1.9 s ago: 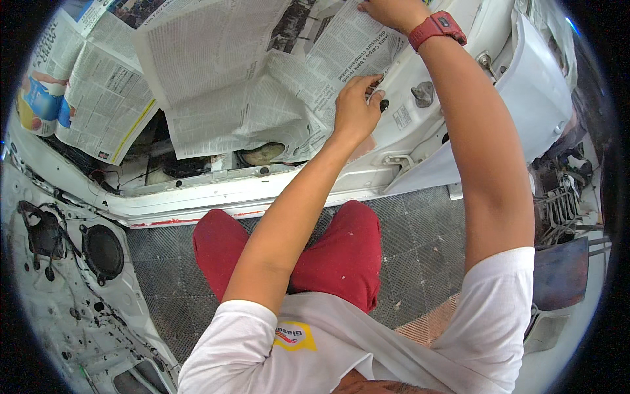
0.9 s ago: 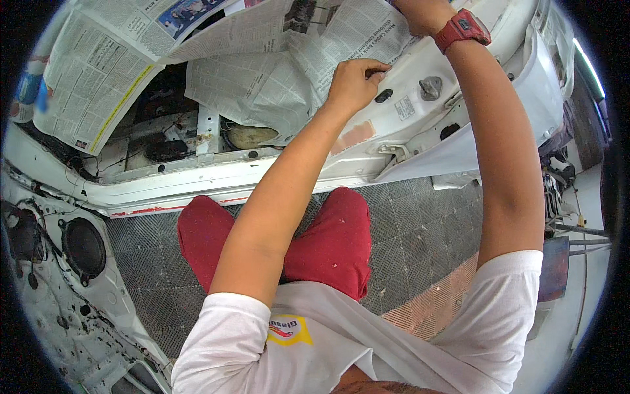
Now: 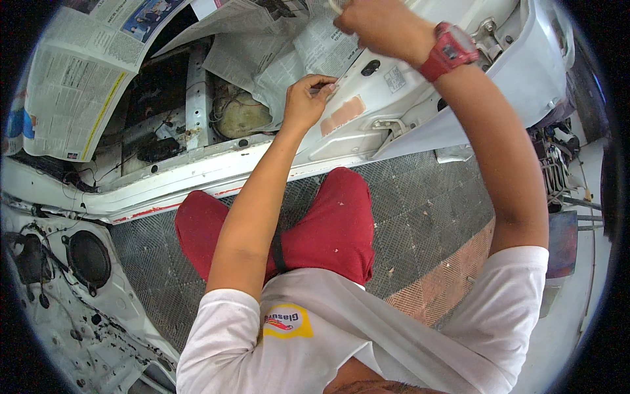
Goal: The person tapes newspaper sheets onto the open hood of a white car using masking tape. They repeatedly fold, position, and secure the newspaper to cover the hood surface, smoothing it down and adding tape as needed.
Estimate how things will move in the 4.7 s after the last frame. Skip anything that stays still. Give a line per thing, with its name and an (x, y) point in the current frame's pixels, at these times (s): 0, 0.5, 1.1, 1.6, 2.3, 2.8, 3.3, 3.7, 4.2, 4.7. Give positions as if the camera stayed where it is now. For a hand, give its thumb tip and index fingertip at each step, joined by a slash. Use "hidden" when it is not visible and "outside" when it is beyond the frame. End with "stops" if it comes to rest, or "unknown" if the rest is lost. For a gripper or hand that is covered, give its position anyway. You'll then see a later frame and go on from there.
roll of masking tape: (340, 5) (349, 22) (355, 18) hidden hidden (327, 73) (329, 78) (309, 99) (309, 100) (301, 104)
newspaper sheet with purple back: (276, 49) (274, 56) (280, 59) (293, 57) (294, 63) (291, 65) (286, 69) (292, 68) stops
left hand: (332, 87)/(334, 80) (329, 86)/(332, 82) (332, 92)/(337, 84) (372, 48)/(373, 42) (286, 126)/(289, 113) (291, 128)/(297, 119) (292, 127)/(298, 121) (287, 131)/(292, 122) (265, 136)/(270, 128) (258, 138)/(271, 133)
right hand: (360, 28)/(356, 25) (355, 54)/(355, 54) (365, 58)/(363, 53) (408, 21)/(407, 21) (407, 20)/(408, 24) (327, 103)/(327, 101) (326, 108)/(326, 105) (305, 126)/(307, 124) (305, 126)/(305, 124) (297, 129)/(298, 127)

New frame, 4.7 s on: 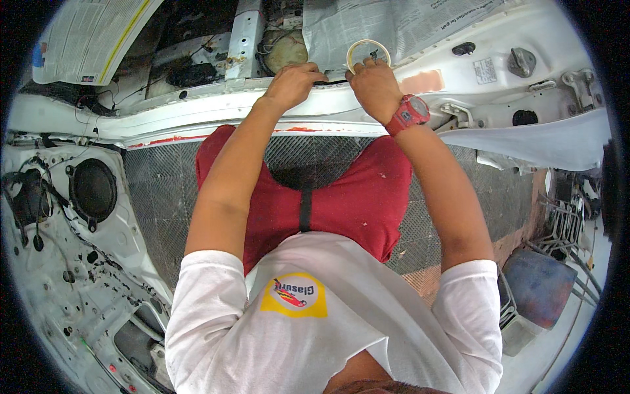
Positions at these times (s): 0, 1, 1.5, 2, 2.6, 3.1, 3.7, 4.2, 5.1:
roll of masking tape: (368, 58) (352, 66) (351, 67) (351, 67) (352, 67) (343, 73) (341, 70) outside outside
newspaper sheet with purple back: (369, 20) (368, 26) (371, 26) (368, 26) (368, 27) (364, 26) (379, 6) (385, 6) (331, 23)
left hand: (310, 81)/(325, 79) (307, 86)/(320, 82) (303, 84)/(313, 80) (292, 87)/(307, 84) (297, 86)/(306, 80) (302, 95)/(310, 85) (306, 101)/(311, 88) (315, 100)/(316, 88) (236, 8)/outside
right hand: (358, 83)/(358, 81) (338, 87)/(340, 87) (338, 89)/(338, 87) (339, 90)/(338, 87) (338, 90)/(340, 90) (327, 94)/(327, 89) (324, 94)/(328, 94) outside (475, 0)/outside

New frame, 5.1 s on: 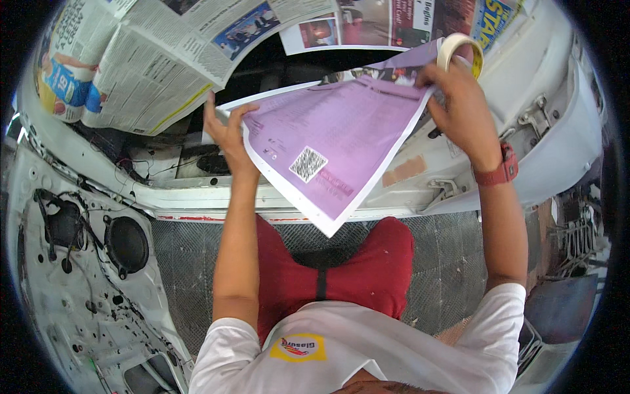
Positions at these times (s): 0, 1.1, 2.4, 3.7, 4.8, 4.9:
roll of masking tape: (461, 57) hidden (357, 187) (433, 194) (510, 219) (509, 219)
newspaper sheet with purple back: (335, 133) (322, 92) (353, 69) (353, 69) (352, 90) (352, 88)
left hand: (265, 118)/(246, 103) (260, 5)/outside (346, 180)/(342, 176) (401, 194)/(405, 174) (279, 64)/(257, 42) (281, 61)/(259, 39)
right hand: (435, 92)/(426, 78) (451, 39)/(454, 23) (355, 210)/(359, 165) (391, 215)/(408, 197) (461, 230)/(476, 211) (460, 230)/(475, 211)

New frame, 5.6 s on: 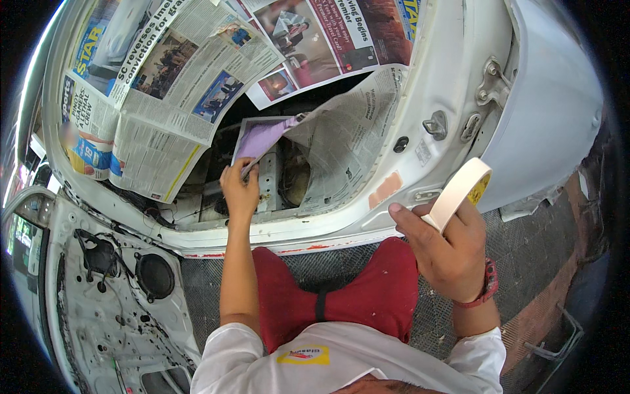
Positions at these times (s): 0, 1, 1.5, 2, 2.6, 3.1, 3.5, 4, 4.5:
roll of masking tape: (460, 194) (504, 128) (467, 77) outside (500, 0) outside outside (398, 19) hidden
newspaper sheet with purple back: (325, 133) (288, 125) (302, 121) (300, 113) (342, 125) (345, 132) (344, 128) (344, 123) (351, 129)
left hand: (254, 169)/(249, 160) (215, 26)/(209, 11) (253, 5)/outside (315, 33)/(308, 12) (391, 60)/(393, 49) (400, 65)/(402, 59) (409, 86)/(414, 70) (389, 59)/(390, 55) (386, 46)/(390, 49)
right hand: (410, 228)/(394, 208) (442, 163)/(441, 136) (433, 115)/(413, 88) (466, 26)/outside (482, 49)/(446, 14) (428, 38)/(400, 15) (386, 29)/(368, 18) (390, 40)/(386, 36) (363, 10)/(366, 1)

